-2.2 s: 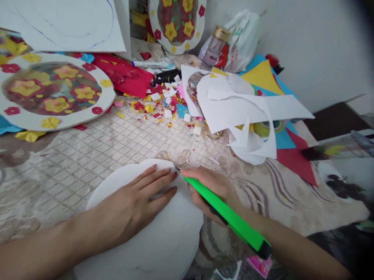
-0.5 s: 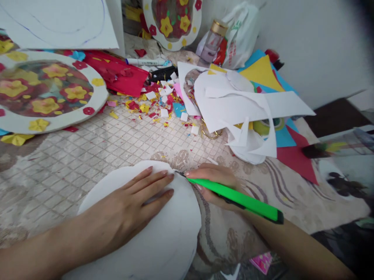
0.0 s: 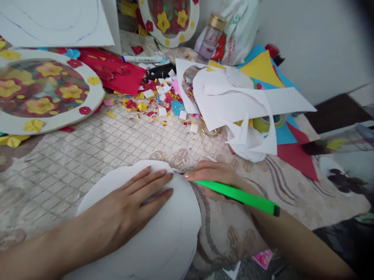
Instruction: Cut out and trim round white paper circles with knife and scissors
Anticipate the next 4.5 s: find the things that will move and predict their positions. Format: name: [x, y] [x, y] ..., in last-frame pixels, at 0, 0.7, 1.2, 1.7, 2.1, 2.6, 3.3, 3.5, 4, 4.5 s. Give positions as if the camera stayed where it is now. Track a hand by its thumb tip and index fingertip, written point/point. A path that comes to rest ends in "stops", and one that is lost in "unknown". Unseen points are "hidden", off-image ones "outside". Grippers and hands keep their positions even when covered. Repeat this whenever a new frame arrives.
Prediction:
white scalloped paper circle: [139, 226] [138, 225] [136, 231] [135, 240] [137, 243] [134, 250] [135, 246] [133, 244] [132, 245] [130, 243]
green utility knife: [231, 193] [240, 197] [240, 183] [228, 193] [229, 183] [218, 170] [221, 182] [223, 184] [221, 185] [213, 184]
left hand: [146, 203]/[172, 198] [145, 203]/[172, 198] [147, 207]/[171, 197] [148, 212]/[171, 199] [156, 210]/[162, 176] [156, 209]/[157, 173] [154, 211]/[157, 178] [150, 215]/[172, 202] [139, 214]/[175, 208] [146, 212]/[167, 200]
right hand: [199, 186]/[185, 180] [207, 188]/[193, 183] [211, 176]/[207, 161] [198, 187]/[188, 176] [200, 174]/[192, 163] [189, 171]/[180, 164] [189, 179]/[180, 166] [193, 183]/[182, 171] [193, 183]/[181, 169] [186, 184]/[173, 171]

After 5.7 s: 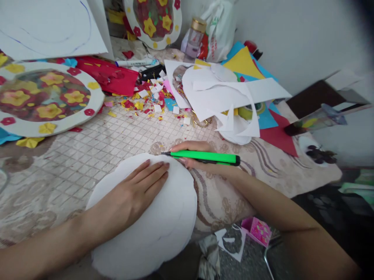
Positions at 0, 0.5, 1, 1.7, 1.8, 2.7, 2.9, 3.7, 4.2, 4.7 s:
green utility knife: [202, 157] [203, 159] [206, 162] [206, 165] [207, 166] [219, 181] [224, 188] [237, 215] [248, 220] [240, 183]
left hand: [152, 189]/[170, 178] [151, 189]/[170, 178] [151, 189]/[169, 179] [151, 190]/[173, 178] [152, 190]/[174, 178] [150, 190]/[172, 178] [151, 189]/[172, 178] [151, 189]/[172, 177] [151, 190]/[169, 177] [156, 187]/[161, 166]
right hand: [181, 161]/[169, 154] [183, 162]/[171, 157] [183, 163]/[173, 156] [185, 165]/[174, 159] [186, 165]/[175, 159] [195, 178]/[187, 167] [199, 180]/[191, 170] [209, 195]/[203, 183] [219, 199]/[214, 186] [217, 171]/[215, 155]

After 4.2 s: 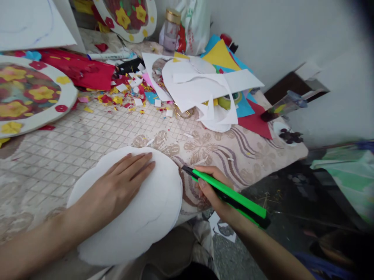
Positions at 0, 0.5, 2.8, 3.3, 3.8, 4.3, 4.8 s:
white scalloped paper circle: [126, 205] [129, 207] [109, 207] [107, 176] [116, 149] [129, 165] [128, 182]
green utility knife: [226, 194] [217, 164] hidden hidden [196, 128] [189, 135] [186, 135]
left hand: [137, 181]/[154, 167] [141, 177]/[145, 157] [128, 161]/[124, 136] [107, 139]/[101, 128] [90, 126]/[90, 124] [101, 129]/[101, 122] [113, 149]/[118, 134]
right hand: [201, 181]/[197, 170] [196, 155]/[194, 141] unknown

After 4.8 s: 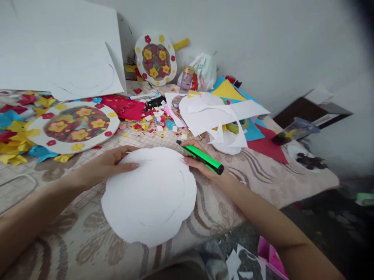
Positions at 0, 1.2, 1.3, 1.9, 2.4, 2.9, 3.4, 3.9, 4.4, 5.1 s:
white scalloped paper circle: [149, 195] [144, 194] [144, 194] [135, 194] [133, 185] [133, 182] [141, 175] [140, 178] [129, 175] [125, 172]
green utility knife: [200, 156] [201, 155] [202, 155] [204, 155] [180, 149] stops
gold-handled scissors: hidden hidden hidden hidden hidden [195, 131] [190, 127] [186, 140] [187, 152] [184, 163]
left hand: [143, 165]/[144, 154] [142, 160]/[140, 155] [142, 160]/[140, 155] [138, 157]/[136, 154] [132, 150]/[131, 148] [129, 150]/[128, 147] [126, 147]/[127, 146] [130, 147]/[129, 149] [121, 146]/[122, 143] [118, 145]/[118, 144]
right hand: [181, 162]/[182, 149] [183, 154]/[182, 147] [184, 155]/[183, 146] [199, 150]/[189, 144] [192, 139]/[180, 133] [198, 136]/[194, 131] [192, 137]/[191, 130] [173, 156]/[181, 152] [179, 163]/[186, 160] [180, 174]/[191, 168]

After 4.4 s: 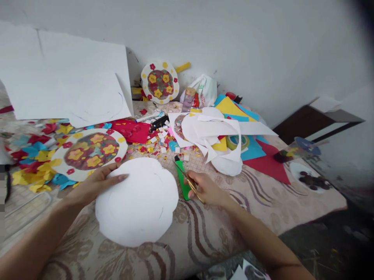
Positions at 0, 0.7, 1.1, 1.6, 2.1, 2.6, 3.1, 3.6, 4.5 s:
gold-handled scissors: [189, 181] [186, 189] [187, 189] [187, 188] [190, 193] [189, 195] [189, 195] [190, 195] [191, 192]
right hand: [182, 195]/[188, 187] [183, 200]/[193, 194] [182, 198]/[194, 193] [183, 192]/[194, 191] [185, 202]/[197, 201] [181, 202]/[195, 204] [181, 202]/[194, 204] [183, 202]/[194, 205] [182, 194]/[194, 200]

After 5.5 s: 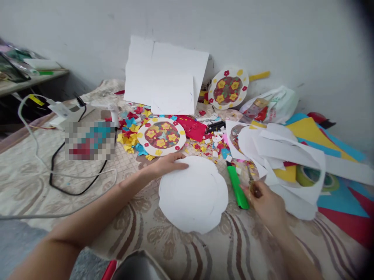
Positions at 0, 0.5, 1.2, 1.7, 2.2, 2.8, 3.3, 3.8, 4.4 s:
white scalloped paper circle: [193, 194] [197, 203] [199, 207] [196, 204] stops
gold-handled scissors: [251, 182] [254, 185] [247, 182] [239, 169] [234, 175] [239, 177] stops
left hand: [192, 166]/[189, 164] [193, 174]/[192, 170] stops
right hand: [241, 186]/[251, 193] [233, 190]/[240, 191] [230, 186]/[233, 187] [225, 175]/[231, 175] [220, 182]/[226, 182] [226, 184]/[229, 182] stops

